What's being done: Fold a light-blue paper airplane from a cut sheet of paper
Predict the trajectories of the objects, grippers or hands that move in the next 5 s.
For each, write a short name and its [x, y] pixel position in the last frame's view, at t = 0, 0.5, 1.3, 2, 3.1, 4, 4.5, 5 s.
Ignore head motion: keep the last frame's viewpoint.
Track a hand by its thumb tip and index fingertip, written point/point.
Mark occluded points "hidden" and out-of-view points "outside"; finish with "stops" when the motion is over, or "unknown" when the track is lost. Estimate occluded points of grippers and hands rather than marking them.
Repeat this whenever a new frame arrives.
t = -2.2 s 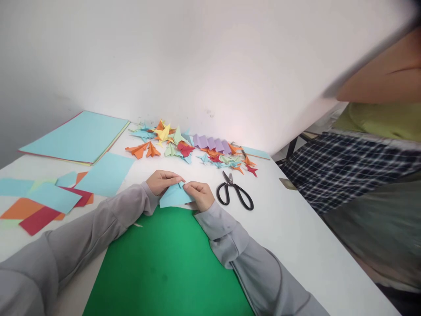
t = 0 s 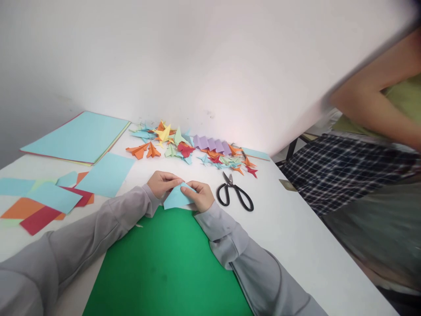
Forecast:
left hand: [185, 183]/[184, 183] [185, 186]/[186, 181] [184, 190]/[186, 187] [185, 187]/[183, 186] [186, 192]/[180, 185] [186, 187]/[181, 186] [187, 187]/[180, 187] [188, 189]/[177, 188]
right hand: [181, 188]/[182, 191] [184, 186]/[182, 190] [182, 188]/[183, 196] [180, 193]/[182, 197] [180, 189]/[188, 200] [179, 191]/[181, 199] stops

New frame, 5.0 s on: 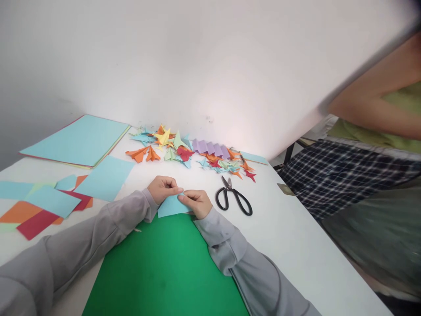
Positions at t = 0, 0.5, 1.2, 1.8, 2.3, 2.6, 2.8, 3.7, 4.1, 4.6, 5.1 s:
folded light-blue paper: [172, 205] [173, 208] [172, 208] [174, 204] [178, 200] [182, 200] [183, 198] [189, 187] [189, 186] [190, 182] [188, 179]
left hand: [187, 193]/[176, 192] [186, 192]/[179, 193] [188, 191]/[176, 192] [186, 185]/[174, 193] [185, 190]/[181, 187] [184, 197]/[186, 185] [184, 195]/[184, 182] [183, 181]/[179, 187] stops
right hand: [178, 196]/[179, 203] [178, 195]/[179, 201] [177, 196]/[179, 202] [180, 193]/[183, 200] [184, 187]/[186, 194] [185, 186]/[186, 192] [185, 188]/[186, 188] [185, 188]/[185, 186] [183, 189]/[183, 188] [181, 187]/[183, 183] [181, 186]/[189, 177]

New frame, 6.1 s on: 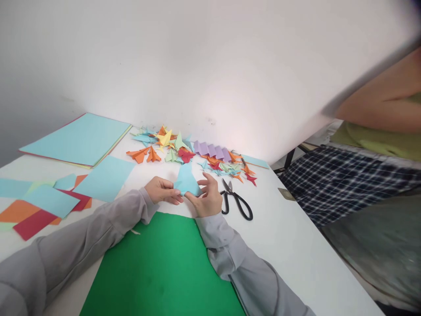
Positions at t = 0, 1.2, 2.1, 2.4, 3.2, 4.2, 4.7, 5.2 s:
left hand: [184, 193]/[181, 195] [183, 187]/[179, 190] [186, 191]/[180, 190] [186, 192]/[180, 191] [187, 192]/[179, 196] [189, 198]/[180, 198] [188, 198]/[180, 199] [189, 198]/[183, 206]
right hand: [186, 189]/[202, 173] [185, 187]/[189, 187] [185, 185]/[190, 181] [181, 189]/[189, 182] [184, 186]/[190, 180] [181, 189]/[187, 187] [182, 188]/[184, 182] [181, 186]/[183, 198]

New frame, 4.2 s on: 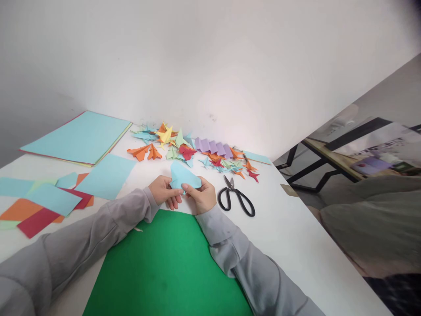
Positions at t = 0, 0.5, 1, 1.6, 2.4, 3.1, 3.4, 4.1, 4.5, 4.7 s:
left hand: [191, 195]/[181, 195] [190, 195]/[181, 196] [191, 195]/[184, 203] [185, 177]/[180, 194] [186, 185]/[183, 187] [186, 187]/[181, 190] [187, 186]/[181, 189] [186, 186]/[179, 189] [186, 181]/[177, 189] [188, 186]/[179, 191]
right hand: [182, 186]/[188, 184] [183, 185]/[185, 179] [183, 183]/[185, 195] [183, 185]/[181, 187] [184, 183]/[185, 189] [183, 184]/[187, 194] [187, 181]/[189, 194] [184, 183]/[187, 198] [186, 181]/[189, 198] [189, 178]/[191, 192]

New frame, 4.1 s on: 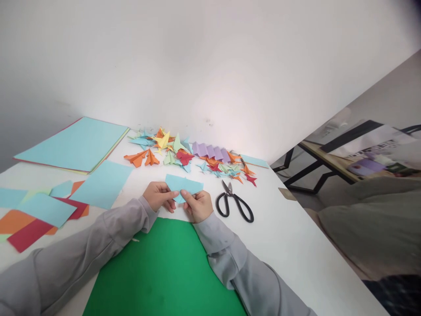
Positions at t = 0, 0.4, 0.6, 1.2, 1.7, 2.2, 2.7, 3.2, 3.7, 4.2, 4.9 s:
folded light-blue paper: [183, 186] [184, 185] [185, 182] [184, 184] [185, 184] [184, 183] [180, 196] [177, 200] [177, 206] [175, 210] [176, 204]
left hand: [184, 194]/[176, 196] [183, 188]/[175, 196] [185, 193]/[177, 198] [185, 195]/[174, 200] [186, 200]/[178, 203] [186, 199]/[178, 203] [179, 190]/[173, 184] [181, 193]/[174, 189] [181, 193]/[176, 193] stops
right hand: [181, 190]/[185, 205] [183, 188]/[186, 205] [187, 185]/[188, 199] [183, 187]/[182, 204] [182, 188]/[184, 209] [183, 188]/[186, 206] [189, 191]/[187, 180] [185, 190]/[186, 195] [181, 194]/[183, 198] [180, 196]/[180, 201] [181, 193]/[183, 196]

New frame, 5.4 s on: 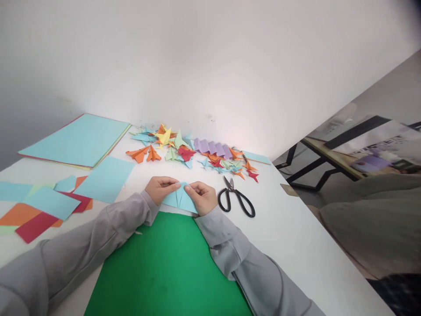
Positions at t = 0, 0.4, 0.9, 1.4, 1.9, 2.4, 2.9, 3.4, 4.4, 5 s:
folded light-blue paper: [179, 198] [179, 203] [180, 201] [181, 205] [182, 204] [180, 203] [179, 205] [179, 204] [180, 196] [187, 180]
left hand: [183, 186]/[181, 185] [182, 190]/[181, 190] [183, 193]/[179, 188] [184, 193]/[180, 193] [184, 194]/[180, 190] [181, 188]/[181, 188] [182, 189]/[180, 191] [182, 188]/[180, 193] [179, 181]/[178, 183] [180, 181]/[174, 176]
right hand: [185, 187]/[186, 191] [184, 188]/[184, 191] [185, 187]/[185, 190] [185, 186]/[186, 192] [185, 187]/[185, 192] [186, 186]/[186, 191] [185, 188]/[184, 192] [183, 189]/[186, 193] [185, 188]/[189, 189] [194, 188]/[188, 184]

